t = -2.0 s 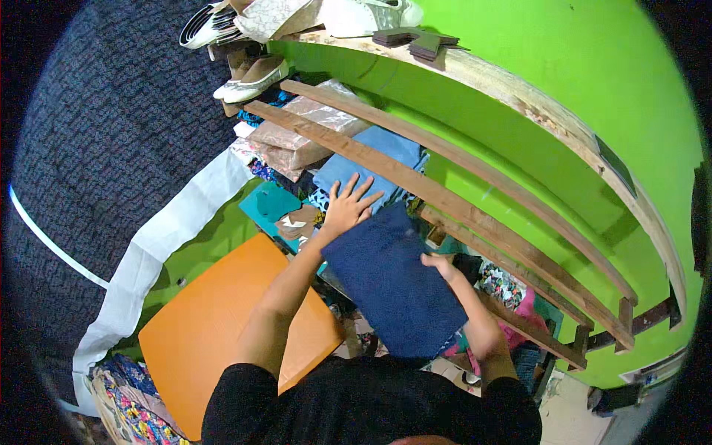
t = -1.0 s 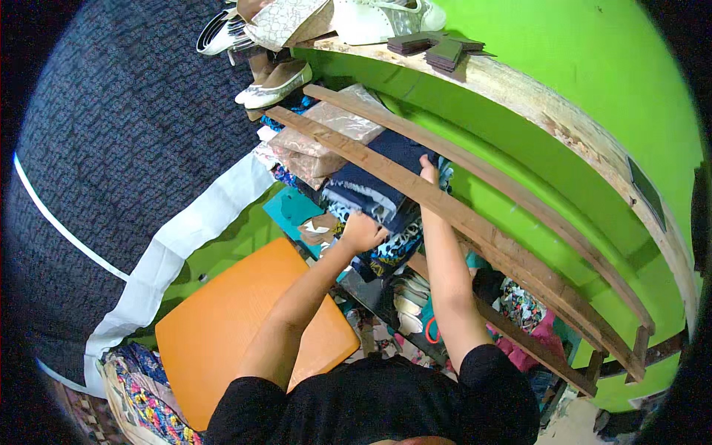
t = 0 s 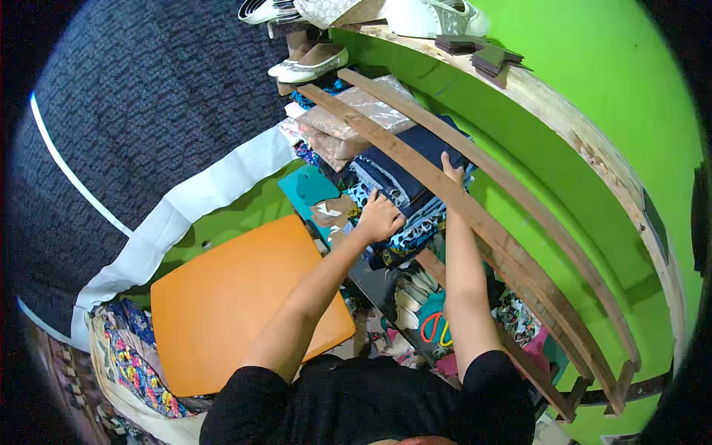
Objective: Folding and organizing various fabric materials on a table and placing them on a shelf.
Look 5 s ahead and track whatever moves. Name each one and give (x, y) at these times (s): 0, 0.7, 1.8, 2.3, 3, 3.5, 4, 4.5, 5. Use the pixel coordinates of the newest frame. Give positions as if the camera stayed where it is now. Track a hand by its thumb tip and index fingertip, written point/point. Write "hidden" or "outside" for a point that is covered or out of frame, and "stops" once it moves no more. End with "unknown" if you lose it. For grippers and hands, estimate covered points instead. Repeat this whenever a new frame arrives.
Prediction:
cream fabric with green leaf print: (139, 414) (139, 414) (139, 414) (127, 400) (124, 403) (114, 415) (113, 401) (117, 401) (117, 393)
left hand: (401, 219)/(389, 221) (279, 315)/(282, 307) (170, 402)/(172, 403) (149, 395)/(145, 402) (148, 425)/(153, 431) (129, 428)/(130, 426) (130, 419)/(128, 416) (112, 407)/(114, 403) (120, 397)/(126, 388)
right hand: (441, 152)/(456, 162) (340, 302)/(346, 292) (197, 373)/(196, 374) (179, 374)/(179, 375) (159, 392)/(159, 390) (133, 392)/(138, 388) (121, 398)/(118, 393) (130, 406)/(137, 406) (120, 378)/(118, 364)

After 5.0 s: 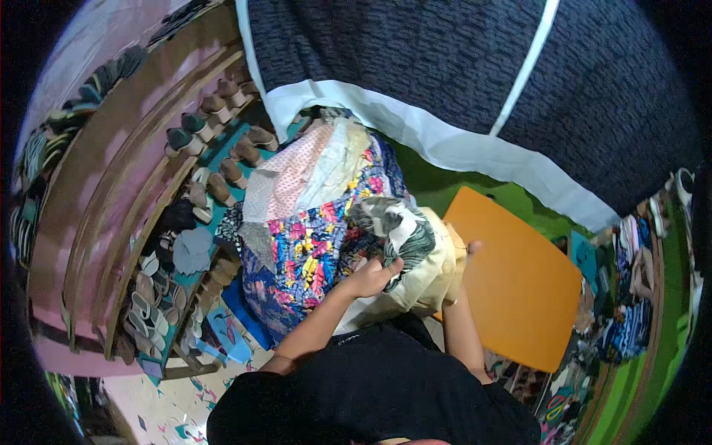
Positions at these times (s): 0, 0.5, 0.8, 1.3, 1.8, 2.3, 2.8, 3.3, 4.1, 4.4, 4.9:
cream fabric with green leaf print: (417, 258) (501, 267) (541, 301) (599, 304) (538, 276) (514, 284) (514, 291) (518, 295) (525, 286) (529, 280) (523, 275)
left hand: (402, 260)/(404, 252) (443, 226)/(435, 239) (487, 292)/(482, 253) (523, 309)/(524, 280) (470, 291)/(462, 278) (423, 280)/(422, 279) (418, 297)/(412, 300) (432, 336)/(428, 327) (496, 274)/(497, 254) (498, 239)/(498, 220) (477, 198)/(465, 194)
right hand: (433, 247)/(430, 224) (535, 271)/(539, 258) (565, 305)/(571, 294) (635, 253)/(636, 240) (555, 260)/(565, 252) (509, 322)/(523, 307) (526, 333)/(541, 320) (518, 322)/(534, 314) (536, 295)/(549, 290) (535, 298)/(549, 291) (533, 304)/(546, 293)

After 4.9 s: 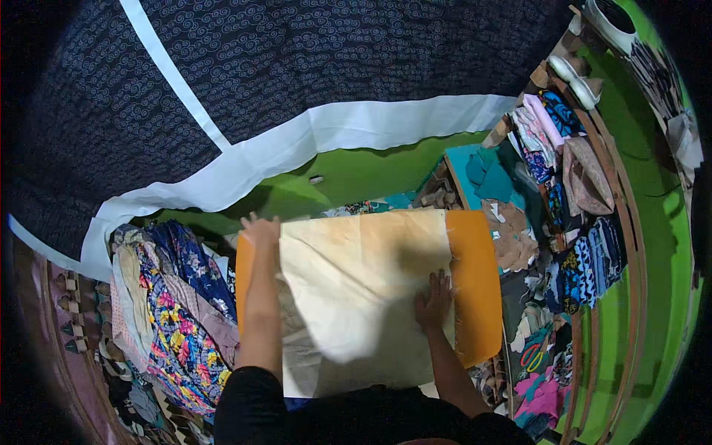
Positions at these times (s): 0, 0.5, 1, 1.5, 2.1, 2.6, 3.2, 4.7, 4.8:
cream fabric with green leaf print: (365, 303) (364, 306) (364, 318) (373, 315) (369, 354) (363, 389) (393, 443) outside outside
left hand: (278, 217)/(266, 218) (301, 299)/(287, 282) (298, 367)/(272, 369) (318, 389)/(307, 381) (332, 429)/(326, 422) outside/(325, 443) outside outside outside
right hand: (423, 296)/(436, 274) (421, 291)/(437, 272) (429, 348)/(444, 332) (431, 361)/(441, 351) (406, 409)/(408, 402) (388, 438)/(387, 433) outside outside outside

